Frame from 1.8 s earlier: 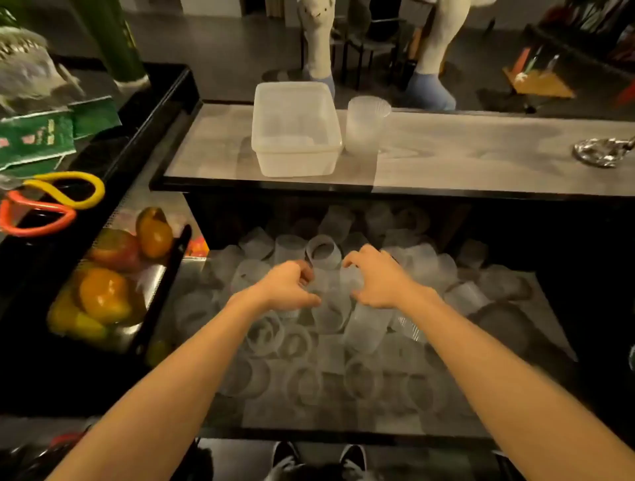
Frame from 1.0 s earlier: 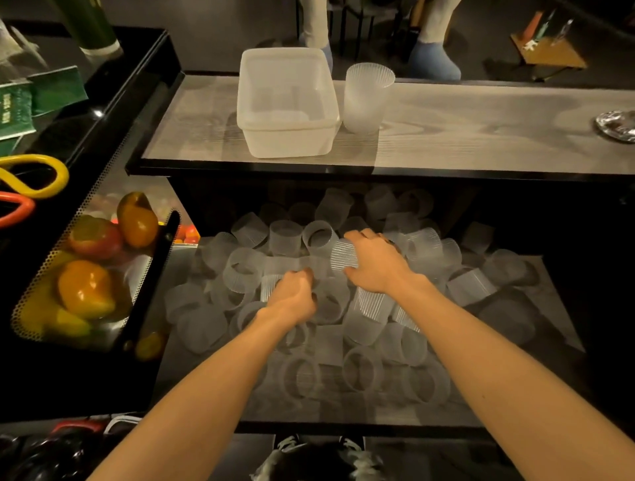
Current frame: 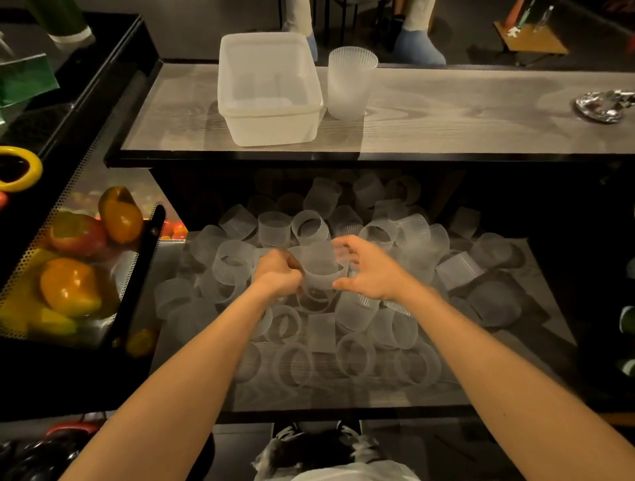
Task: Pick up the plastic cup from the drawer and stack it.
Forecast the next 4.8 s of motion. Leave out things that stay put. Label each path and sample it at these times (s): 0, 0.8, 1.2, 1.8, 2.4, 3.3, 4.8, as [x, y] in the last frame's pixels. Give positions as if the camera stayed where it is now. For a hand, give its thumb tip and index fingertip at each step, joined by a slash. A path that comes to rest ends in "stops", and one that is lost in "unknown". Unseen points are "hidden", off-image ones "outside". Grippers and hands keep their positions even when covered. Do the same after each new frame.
translucent ribbed plastic cup: [322, 264] [317, 286] hidden hidden hidden hidden hidden
translucent ribbed plastic cup: [321, 332] [321, 332] [321, 332] [322, 337] [322, 333] [313, 292] hidden
left hand: [296, 280]/[301, 274] [293, 282]/[300, 284] [321, 321]/[322, 307] [313, 325]/[320, 316] [317, 341]/[312, 316] [304, 310]/[296, 276] [324, 338]/[325, 342]
right hand: [329, 286]/[332, 240] [339, 297]/[323, 264] [329, 306]/[333, 305] [337, 350]/[335, 346] [340, 346]/[335, 338] [323, 308]/[320, 304] [354, 346]/[359, 353]

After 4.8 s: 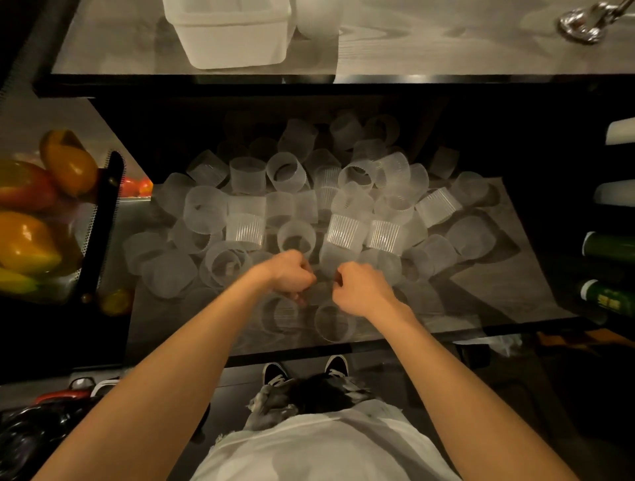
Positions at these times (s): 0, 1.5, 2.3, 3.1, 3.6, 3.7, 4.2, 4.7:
translucent ribbed plastic cup: [334, 320] [294, 230] hidden hidden hidden hidden hidden hidden
translucent ribbed plastic cup: [281, 315] [281, 315] [284, 310] [294, 219] [297, 235] [298, 237] hidden hidden
translucent ribbed plastic cup: [245, 223] [245, 223] [245, 223] [245, 223] [245, 223] [245, 223] [251, 218] [267, 210]
left hand: [308, 280]/[309, 284] [282, 235]/[275, 224] [278, 283]/[274, 282] [279, 226]/[270, 214] [280, 237]/[281, 241] [280, 232]/[278, 229] [240, 229]/[230, 215] [253, 210]/[236, 200]
right hand: [338, 285]/[343, 291] [308, 244]/[301, 238] [299, 299]/[298, 293] [320, 218]/[313, 211] [322, 227]/[326, 235] [319, 223]/[322, 230] [278, 227]/[271, 210] [281, 205]/[283, 192]

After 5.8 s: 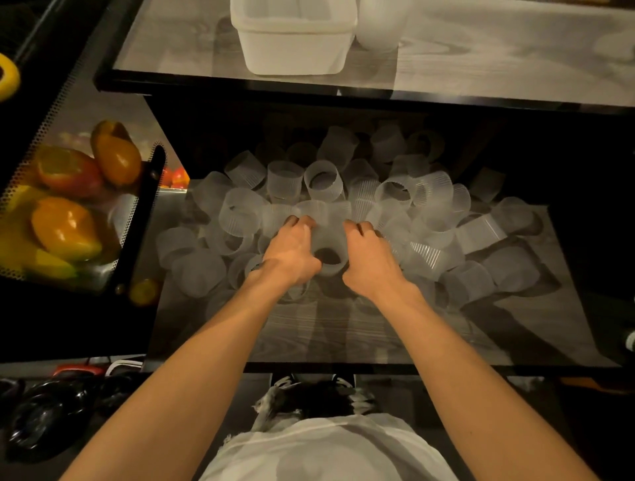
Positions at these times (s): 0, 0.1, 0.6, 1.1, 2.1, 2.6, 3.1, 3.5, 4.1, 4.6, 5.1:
translucent ribbed plastic cup: [293, 289] [293, 289] [274, 275] [282, 254] [291, 283] [290, 284] [290, 287] [303, 264] [329, 246] [329, 248] hidden
translucent ribbed plastic cup: [374, 261] [374, 261] [374, 261] [374, 261] [374, 261] [374, 261] [374, 261] [374, 261] [374, 261] [374, 261] [387, 260]
left hand: [313, 261]/[312, 225] [305, 254]/[305, 225] [258, 248]/[244, 245] [267, 225]/[270, 237] [282, 269]/[274, 278] [275, 277]/[275, 277] [279, 278]/[274, 277] [291, 239]/[294, 240] [319, 225]/[322, 221] [325, 226]/[329, 221] [381, 266]/[368, 243]
right hand: [352, 268]/[347, 227] [349, 266]/[341, 227] [286, 294]/[285, 265] [293, 256]/[303, 248] [312, 286]/[308, 287] [310, 276]/[307, 294] [307, 298]/[298, 294] [328, 258]/[327, 269] [360, 241]/[353, 251] [392, 231]/[380, 228] [406, 261]/[402, 248]

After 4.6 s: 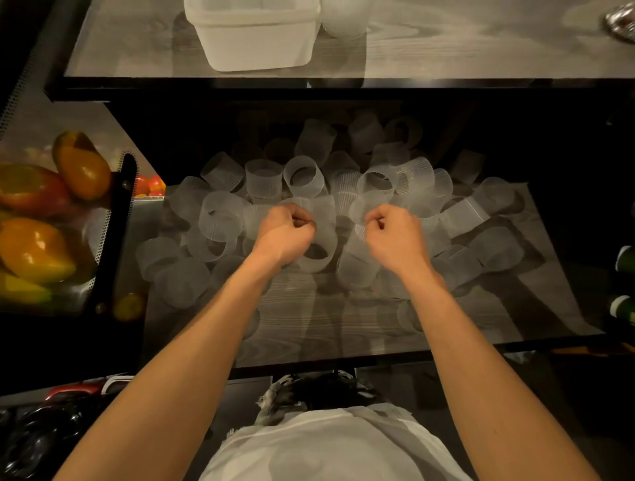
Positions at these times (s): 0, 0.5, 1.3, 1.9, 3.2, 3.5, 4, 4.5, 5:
translucent ribbed plastic cup: [357, 260] [376, 253] [367, 277] [372, 274] [370, 224] [327, 220] [315, 240] hidden hidden
translucent ribbed plastic cup: [222, 215] [222, 215] [222, 215] [222, 215] [222, 215] [222, 215] [222, 215] [226, 214] [215, 195]
left hand: [309, 223]/[312, 218] [369, 259]/[354, 237] [356, 293]/[343, 247] [361, 298]/[349, 234] [349, 218]/[340, 208] [305, 208]/[299, 199] [303, 231]/[292, 224] [208, 224]/[189, 202] [188, 181]/[189, 177]
right hand: [377, 222]/[364, 220] [393, 251]/[388, 239] [375, 263]/[380, 256] [364, 286]/[377, 250] [382, 208]/[374, 210] [348, 209]/[335, 198] [335, 239]/[330, 220] [247, 228]/[244, 211] [214, 193]/[234, 188]

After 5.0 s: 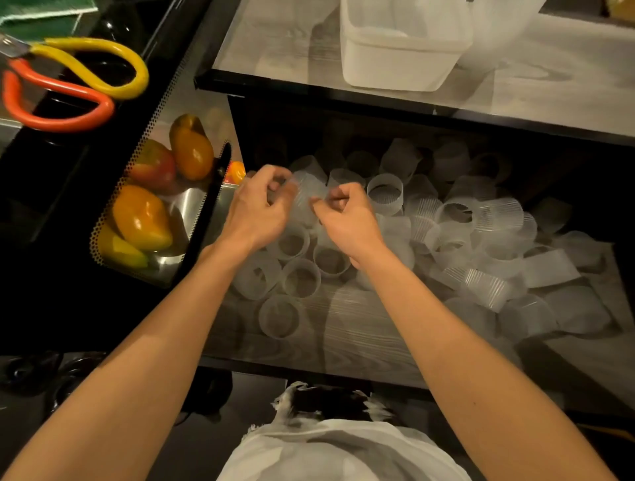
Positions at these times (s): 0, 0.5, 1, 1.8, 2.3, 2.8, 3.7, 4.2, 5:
translucent ribbed plastic cup: [305, 197] [288, 234] [286, 235] [291, 236] [291, 234] [314, 244] [305, 274] [308, 274] [359, 227]
left hand: [295, 182]/[291, 178] [267, 197]/[267, 217] [267, 208]/[266, 220] [274, 214]/[275, 220] [277, 213]/[277, 217] [303, 212]/[309, 219] [300, 247]/[304, 253] [297, 250]/[302, 252] [350, 193]/[360, 189]
right hand: [313, 197]/[329, 195] [308, 230]/[309, 238] [294, 231]/[300, 245] [306, 246]/[312, 234] [301, 234]/[309, 220] [340, 239]/[333, 238] [330, 271]/[323, 275] [331, 271]/[326, 270] [395, 215]/[382, 211]

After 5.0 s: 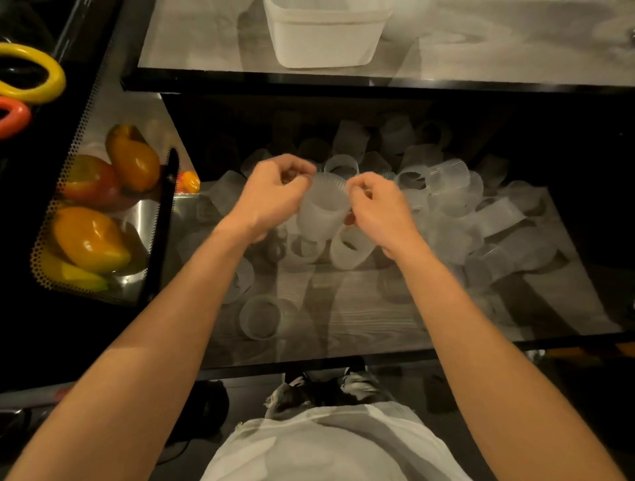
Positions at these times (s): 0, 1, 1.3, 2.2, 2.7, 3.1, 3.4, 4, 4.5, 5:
translucent ribbed plastic cup: [322, 206] [358, 229] stops
translucent ribbed plastic cup: hidden hidden hidden [214, 251] [211, 246] [235, 242] [223, 254] [223, 280] [229, 286] [255, 300]
left hand: [307, 174]/[317, 168] [233, 243]/[222, 237] [215, 262]/[202, 260] [206, 269]/[197, 268] [205, 259]/[199, 243] [215, 236]/[215, 224] [198, 241]/[195, 237] [187, 274]/[189, 263] [203, 282]/[206, 290] [231, 273]/[236, 286]
right hand: [354, 188]/[342, 187] [250, 266]/[249, 256] [241, 275]/[237, 263] [236, 262]/[229, 241] [220, 265]/[218, 237] [237, 263]/[230, 222] [238, 260]/[240, 244] [227, 268]/[241, 265] [246, 275]/[250, 277] [264, 280]/[273, 290]

